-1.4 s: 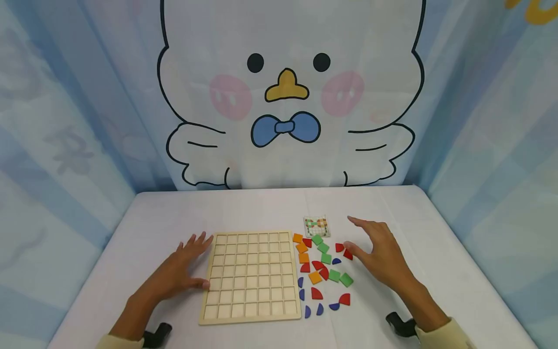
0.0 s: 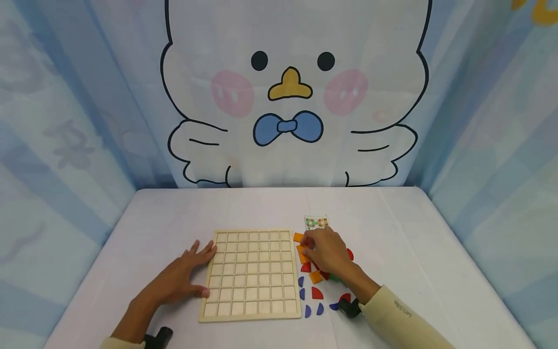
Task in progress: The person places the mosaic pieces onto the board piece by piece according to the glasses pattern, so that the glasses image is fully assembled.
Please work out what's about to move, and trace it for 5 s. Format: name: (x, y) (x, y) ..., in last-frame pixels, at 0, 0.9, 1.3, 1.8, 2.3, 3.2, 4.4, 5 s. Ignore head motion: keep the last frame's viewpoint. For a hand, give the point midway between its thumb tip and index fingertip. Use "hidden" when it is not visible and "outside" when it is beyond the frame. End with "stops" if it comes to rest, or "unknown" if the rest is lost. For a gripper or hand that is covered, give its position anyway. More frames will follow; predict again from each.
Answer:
orange square tile: (302, 248) (293, 248) (286, 254) stops
red quarter-circle tile: (308, 241) (308, 241) (308, 241) (308, 241) (308, 241) (309, 247) (299, 244) (287, 245)
right hand: (302, 247) (295, 246) (289, 251) (291, 248) (310, 238) (308, 248) (298, 246) (287, 241)

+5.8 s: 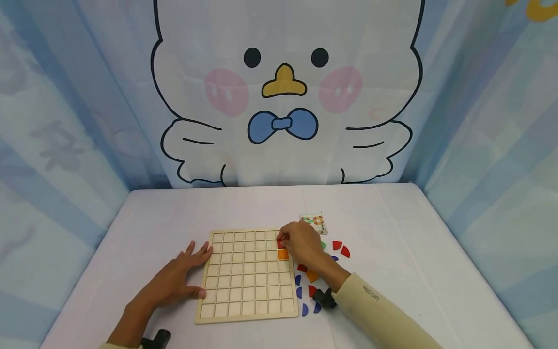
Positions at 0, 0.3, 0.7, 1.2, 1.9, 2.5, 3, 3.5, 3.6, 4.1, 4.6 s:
orange square tile: (294, 236) (294, 236) (294, 236) (294, 236) (292, 234) (274, 241) (271, 244) stops
right hand: (281, 239) (283, 238) (299, 235) (296, 235) (295, 232) (278, 238) (274, 241) (273, 241) (274, 240) (296, 241) (303, 260)

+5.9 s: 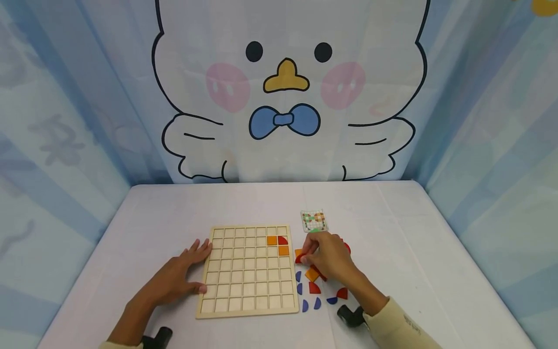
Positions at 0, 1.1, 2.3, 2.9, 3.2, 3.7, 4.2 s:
red quarter-circle tile: (300, 259) (268, 239) (262, 242) stops
right hand: (303, 256) (271, 236) (269, 236) (292, 238) (297, 246) (301, 253) (296, 247)

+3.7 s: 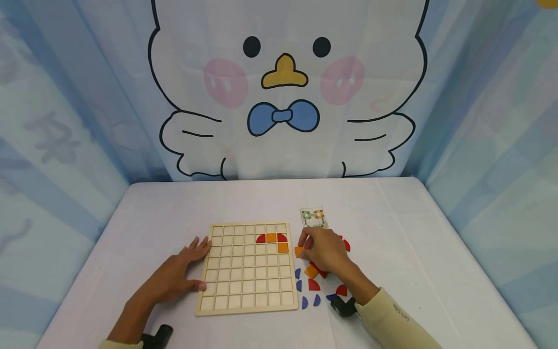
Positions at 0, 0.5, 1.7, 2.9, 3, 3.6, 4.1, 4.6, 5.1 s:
orange square tile: (299, 252) (290, 246) (261, 248) stops
right hand: (301, 250) (295, 244) (265, 244) (264, 244) (263, 245) (275, 243) (297, 245) (314, 257) (315, 263)

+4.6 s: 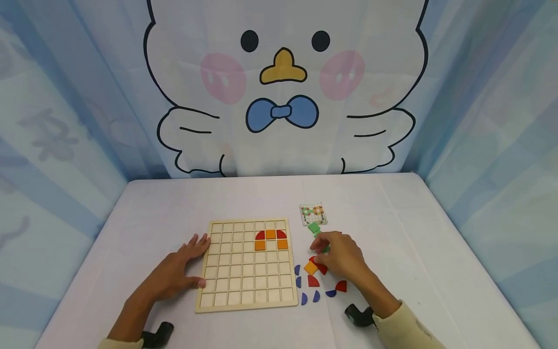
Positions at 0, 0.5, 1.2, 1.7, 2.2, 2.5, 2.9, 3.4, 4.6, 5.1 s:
red quarter-circle tile: (313, 260) (313, 260) (308, 254) (297, 252) (282, 254) (271, 256) (261, 256) stops
right hand: (313, 254) (314, 260) (310, 253) (300, 252) (283, 252) (273, 254) (265, 252) (264, 252) (282, 245) (302, 252)

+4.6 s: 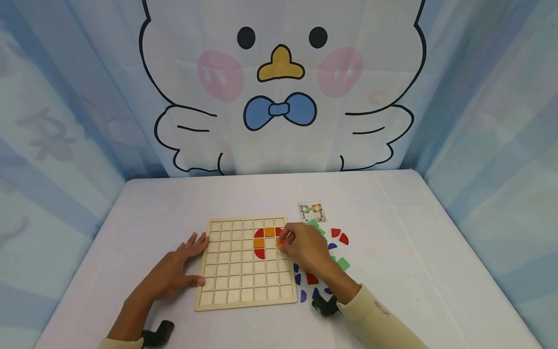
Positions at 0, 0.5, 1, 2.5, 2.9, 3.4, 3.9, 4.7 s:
orange square tile: (307, 266) (307, 266) (306, 265) (275, 253) stops
right hand: (281, 243) (301, 249) (307, 265) (278, 250) (274, 248) (274, 250) (274, 250) (307, 250)

